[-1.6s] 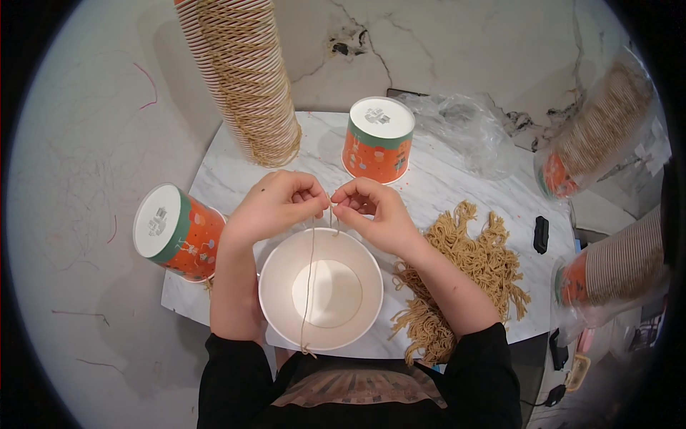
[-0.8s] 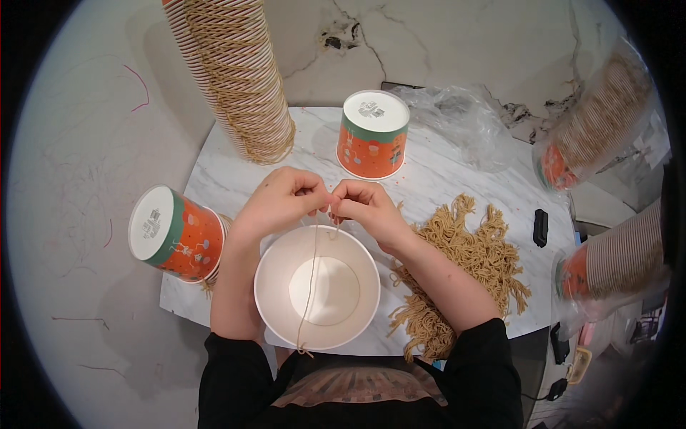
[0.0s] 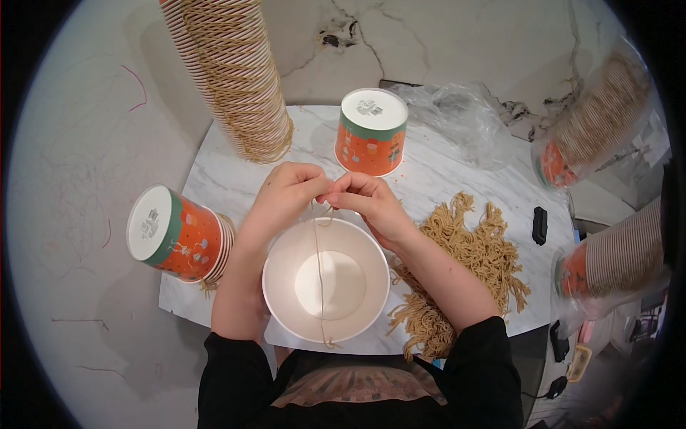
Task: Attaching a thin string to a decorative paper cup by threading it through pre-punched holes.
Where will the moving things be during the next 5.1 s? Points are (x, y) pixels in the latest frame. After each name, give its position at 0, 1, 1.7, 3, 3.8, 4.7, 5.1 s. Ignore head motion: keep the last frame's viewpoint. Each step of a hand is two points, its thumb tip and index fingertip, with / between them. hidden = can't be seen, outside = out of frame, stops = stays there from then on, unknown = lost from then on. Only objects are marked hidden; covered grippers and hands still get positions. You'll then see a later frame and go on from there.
orange and green paper cup: (326, 280) (314, 284) (315, 283) (313, 279) (325, 239) (313, 144) (209, 152)
thin tan string: (317, 247) (291, 228) (297, 228) (290, 233) hidden hidden (245, 229)
left hand: (325, 185)/(318, 200) (307, 161)/(299, 180) (312, 158)/(308, 179) (304, 168)/(293, 182) (291, 149)/(316, 178) (317, 222)/(305, 218) (272, 236)/(259, 230)
right hand: (332, 199)/(329, 196) (328, 212)/(323, 216) (327, 216)/(323, 218) (332, 215)/(327, 215) (369, 182)/(353, 176) (345, 224)/(361, 142) (214, 190)/(244, 135)

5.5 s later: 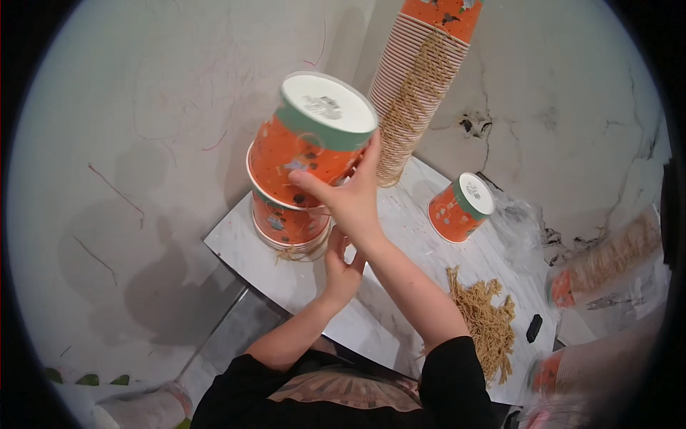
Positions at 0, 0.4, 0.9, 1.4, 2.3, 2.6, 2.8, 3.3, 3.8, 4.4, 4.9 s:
orange and green paper cup: (312, 139) (291, 169) (289, 185) stops
orange and green paper cup: (461, 208) (461, 208) (461, 208) (461, 212) (419, 224) (416, 228) (420, 227) (424, 231) (424, 228) (402, 209) (418, 222)
thin tan string: hidden hidden hidden hidden hidden hidden (443, 271) (426, 271) (428, 274) (427, 240) (434, 261)
left hand: (366, 250)/(350, 221) (354, 260)/(339, 243) (345, 257)/(321, 237) (350, 278)/(331, 248) (409, 248)/(404, 226) (409, 252)/(402, 229) (415, 253)/(404, 220) (423, 281)/(428, 268) (418, 268)/(421, 264) (390, 223)/(388, 226) (416, 257)/(417, 253)
right hand: (293, 175)/(360, 120) (273, 209)/(344, 152) (400, 201)/(428, 174) (466, 231)/(477, 222) (446, 278)/(452, 278) (443, 281)/(446, 280) (449, 272)/(451, 272) (438, 273)/(443, 265) (432, 281)/(431, 272) (469, 254)/(464, 256) (447, 261)/(456, 251)

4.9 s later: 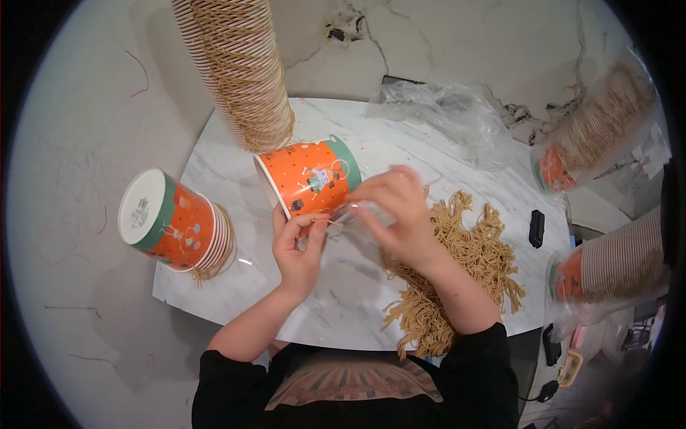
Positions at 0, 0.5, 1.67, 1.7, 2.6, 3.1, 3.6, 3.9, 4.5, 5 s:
orange and green paper cup: (310, 177) (313, 177) (324, 176) (324, 176) (325, 180) (335, 182) (329, 179) (334, 185) stops
thin tan string: (342, 218) (360, 208) (398, 194) (398, 194) (350, 229) (392, 199) stops
left hand: (320, 221)/(321, 215) (323, 224)/(324, 218) (331, 227)/(333, 211) (333, 228)/(334, 213) (324, 226)/(322, 226) (323, 231)/(324, 226) (326, 234)/(301, 184) (329, 238)/(324, 199) (322, 225)/(330, 221) (327, 223)/(332, 220)
right hand: (357, 211)/(361, 195) (342, 231)/(340, 222) (348, 220)/(348, 210) (346, 220)/(348, 209) (336, 238)/(337, 224) (339, 235)/(338, 227) (344, 229)/(344, 222) stops

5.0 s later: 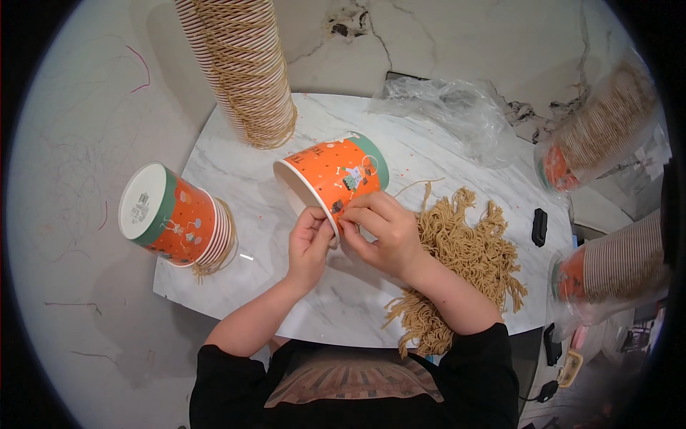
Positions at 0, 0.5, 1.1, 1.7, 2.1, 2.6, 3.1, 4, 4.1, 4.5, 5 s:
orange and green paper cup: (332, 180) (324, 178) (326, 175) (321, 182) (314, 175) (321, 215) (326, 253) (335, 246) (335, 246) (343, 237) (350, 230)
thin tan string: (397, 194) (396, 195) (395, 198) (338, 223) (349, 241) (346, 213) (363, 209) (371, 192) (372, 193) (378, 194) (396, 202)
left hand: (330, 219)/(334, 216) (328, 219)/(332, 210) (303, 215)/(309, 212) (328, 237)/(330, 232) (341, 209)/(350, 188) (340, 212)/(332, 207) (353, 216)/(350, 205) (366, 201)/(358, 190) (366, 203)/(359, 194) (374, 211)/(379, 207) (377, 212)/(381, 203)
right hand: (349, 223)/(350, 216) (348, 221)/(350, 215) (343, 224)/(343, 216) (347, 235)/(339, 221) (358, 218)/(353, 206) (361, 220)/(353, 211) (370, 208)/(365, 196) (376, 194)/(371, 182) (378, 192)/(373, 180) (384, 194)/(376, 182) (413, 218)/(411, 210)

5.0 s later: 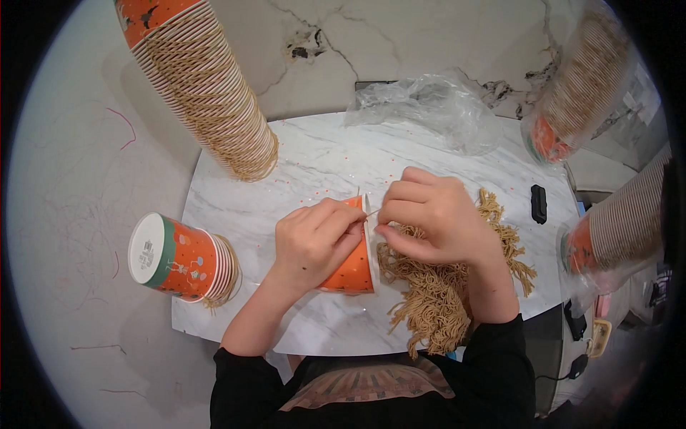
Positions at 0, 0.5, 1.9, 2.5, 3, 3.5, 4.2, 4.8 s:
thin tan string: (371, 213) (359, 193) (366, 210) (365, 214) (369, 210) (369, 208) (351, 202) (369, 207)
left hand: (357, 226)/(357, 216) (359, 231)/(360, 224) (352, 225)/(353, 207) (353, 222)/(354, 208) (344, 222)/(351, 204) (347, 219)/(355, 208) (342, 218)/(340, 212) (340, 209)/(344, 214)
right hand: (389, 226)/(385, 219) (381, 210)/(367, 202) (373, 212)/(374, 204) (372, 214)/(374, 209) (371, 204)/(374, 202) (368, 200)/(365, 192) (359, 206)/(357, 198) (356, 215)/(361, 206)

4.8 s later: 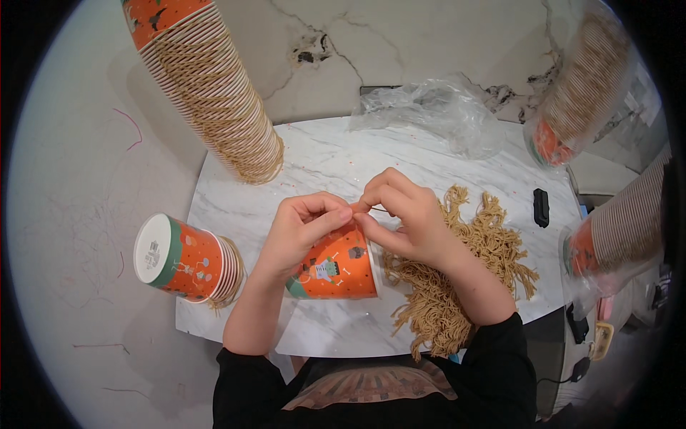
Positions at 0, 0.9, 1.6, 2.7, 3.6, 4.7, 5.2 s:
orange and green paper cup: (332, 257) (337, 260) (337, 259) (339, 267) (333, 266) (328, 271) (326, 271)
thin tan string: (374, 210) (369, 210) (360, 215) (377, 215) (366, 225) (366, 225) (374, 219)
left hand: (346, 212)/(350, 217) (349, 215)/(348, 213) (344, 210)/(353, 216) (350, 213)/(353, 215) (359, 220)/(357, 215) stops
right hand: (362, 217)/(366, 209) (363, 213)/(355, 204) (367, 219)/(371, 211) (372, 225)/(371, 212) (367, 220)/(368, 213) (380, 223)/(370, 217) (373, 232)/(365, 214)

